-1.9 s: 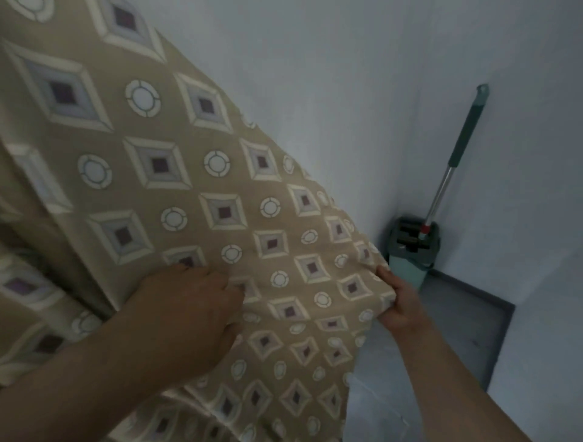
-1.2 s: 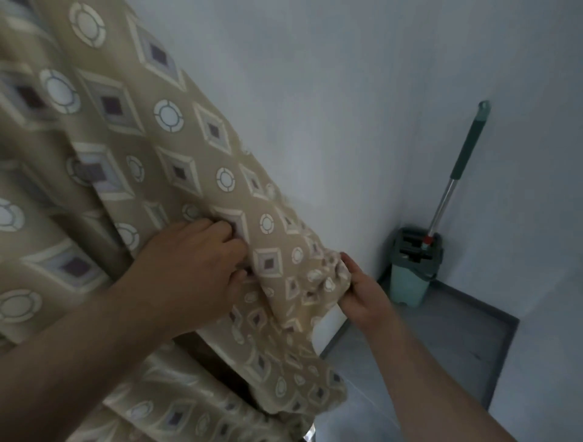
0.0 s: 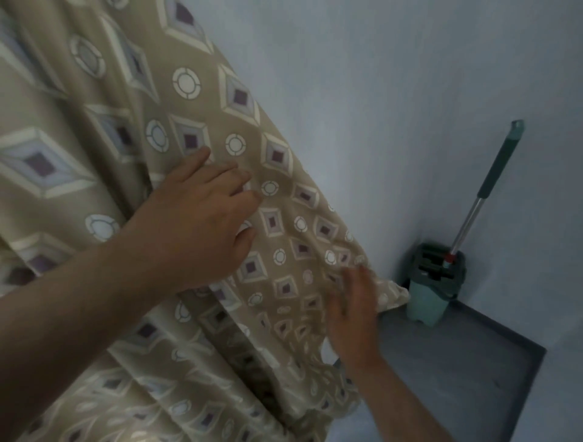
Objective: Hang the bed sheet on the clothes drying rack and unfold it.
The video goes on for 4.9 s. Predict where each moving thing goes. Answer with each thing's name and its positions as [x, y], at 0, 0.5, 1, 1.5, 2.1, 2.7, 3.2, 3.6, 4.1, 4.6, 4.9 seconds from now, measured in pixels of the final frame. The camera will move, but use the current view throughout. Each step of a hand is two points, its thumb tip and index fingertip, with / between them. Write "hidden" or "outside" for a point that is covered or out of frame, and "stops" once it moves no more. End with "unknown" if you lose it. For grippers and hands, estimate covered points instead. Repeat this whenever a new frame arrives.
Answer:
beige patterned bed sheet: [210, 296] outside outside outside outside hidden hidden hidden hidden hidden hidden
left hand: [250, 227]/[248, 197] outside unknown
right hand: [330, 285]/[338, 268] [74, 244]/[85, 209] unknown

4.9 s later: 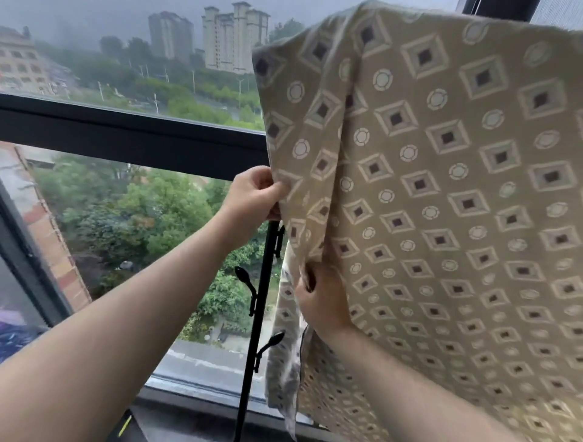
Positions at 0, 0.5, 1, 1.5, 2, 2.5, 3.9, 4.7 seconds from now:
beige patterned bed sheet: [428, 228] [416, 228] [408, 187] [393, 163] [360, 157] [372, 166] [329, 128] [272, 103]
left hand: [294, 183]/[293, 188] [247, 180]/[252, 174] [266, 55]/[272, 50] outside outside outside/[236, 1] outside/[195, 4] outside
right hand: [306, 283]/[304, 286] [270, 350]/[258, 323] [241, 223]/[237, 222] outside/[362, 10] outside/[334, 10] outside/[346, 12] outside/[283, 3] outside

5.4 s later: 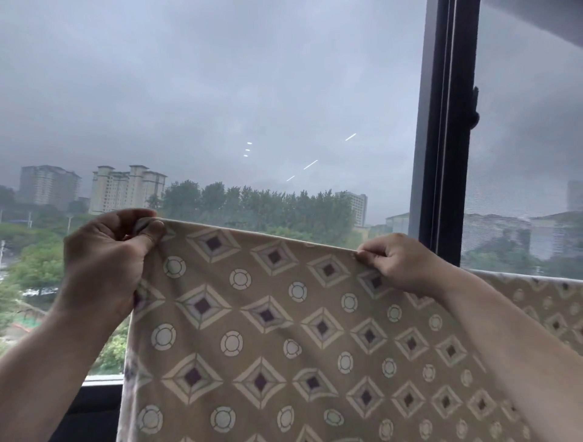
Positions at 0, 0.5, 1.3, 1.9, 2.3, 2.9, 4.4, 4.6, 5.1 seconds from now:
beige patterned bed sheet: [337, 346] [340, 319] [338, 369] [399, 382] [519, 403] outside outside outside outside
left hand: [162, 219]/[159, 210] [151, 192]/[151, 189] [130, 298]/[129, 295] [344, 273]/[338, 269] [349, 277]/[342, 282] outside outside outside outside
right hand: [353, 252]/[367, 274] [363, 180]/[355, 194] [331, 251]/[343, 270] [365, 260]/[354, 243] [516, 322]/[500, 289] outside outside outside outside

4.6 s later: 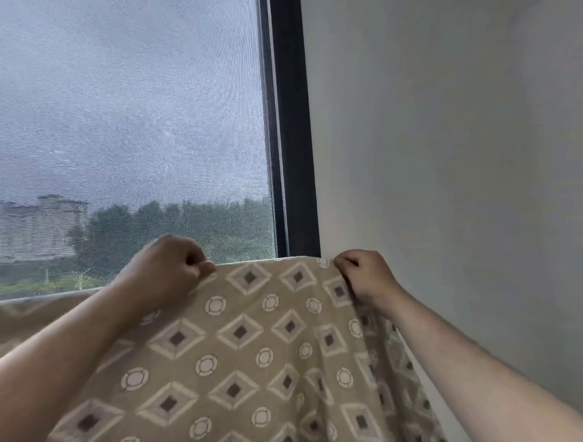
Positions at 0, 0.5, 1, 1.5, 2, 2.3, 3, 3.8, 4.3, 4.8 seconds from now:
beige patterned bed sheet: [255, 355] [226, 348] [195, 363] [163, 381] [40, 422] outside outside outside outside outside
left hand: [215, 266]/[204, 281] [161, 258]/[170, 269] [99, 263]/[92, 280] [74, 260]/[64, 286] outside outside outside outside outside outside
right hand: [336, 259]/[331, 271] [278, 232]/[277, 249] [253, 246]/[272, 267] [174, 259]/[209, 286] [157, 265]/[197, 292] outside outside outside outside outside

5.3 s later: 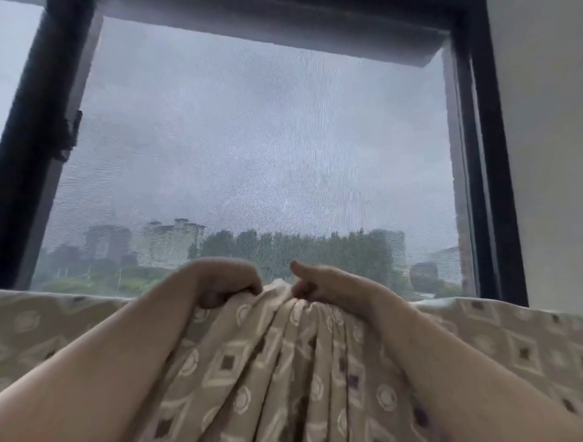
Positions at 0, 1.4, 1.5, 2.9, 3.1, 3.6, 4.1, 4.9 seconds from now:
beige patterned bed sheet: [291, 369] [250, 365] [245, 368] [258, 362] [256, 366] [273, 338] [274, 363] [243, 389]
left hand: [256, 305]/[262, 321] [227, 276]/[212, 289] [198, 246]/[178, 276] [287, 300]/[263, 318] [283, 296]/[262, 320] [277, 283]/[273, 298] [255, 321]/[259, 327] [177, 389]/[174, 389]
right hand: [283, 276]/[291, 305] [287, 300]/[295, 318] [286, 299]/[291, 318] [272, 348]/[291, 355] [265, 356]/[269, 342] [315, 222]/[312, 234] [277, 298]/[270, 322] [278, 307]/[288, 331]

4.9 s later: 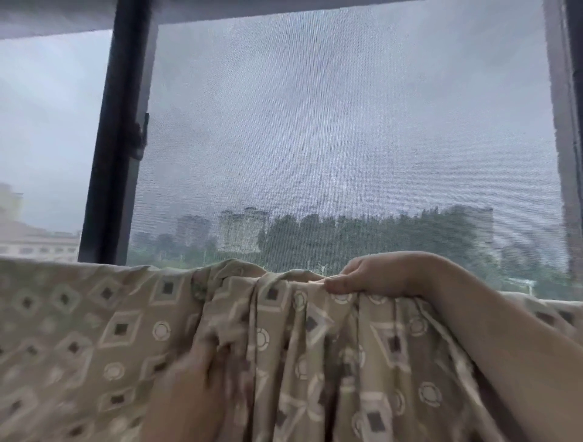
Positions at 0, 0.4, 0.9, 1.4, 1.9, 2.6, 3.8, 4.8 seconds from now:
beige patterned bed sheet: [287, 360] [280, 349] [227, 366] [263, 403] outside outside [28, 349] outside
left hand: [228, 353]/[227, 353] [237, 196]/[233, 211] [234, 307]/[235, 307] [264, 281]/[250, 294] [213, 239]/[202, 265] [92, 295]/[102, 315] [36, 265]/[7, 276] [34, 273]/[11, 281]
right hand: [319, 283]/[331, 308] [319, 284]/[334, 316] [305, 291]/[329, 295] [326, 316]/[327, 310] [256, 283]/[295, 308] [268, 281]/[290, 269] [80, 260]/[115, 263] outside/[22, 264]

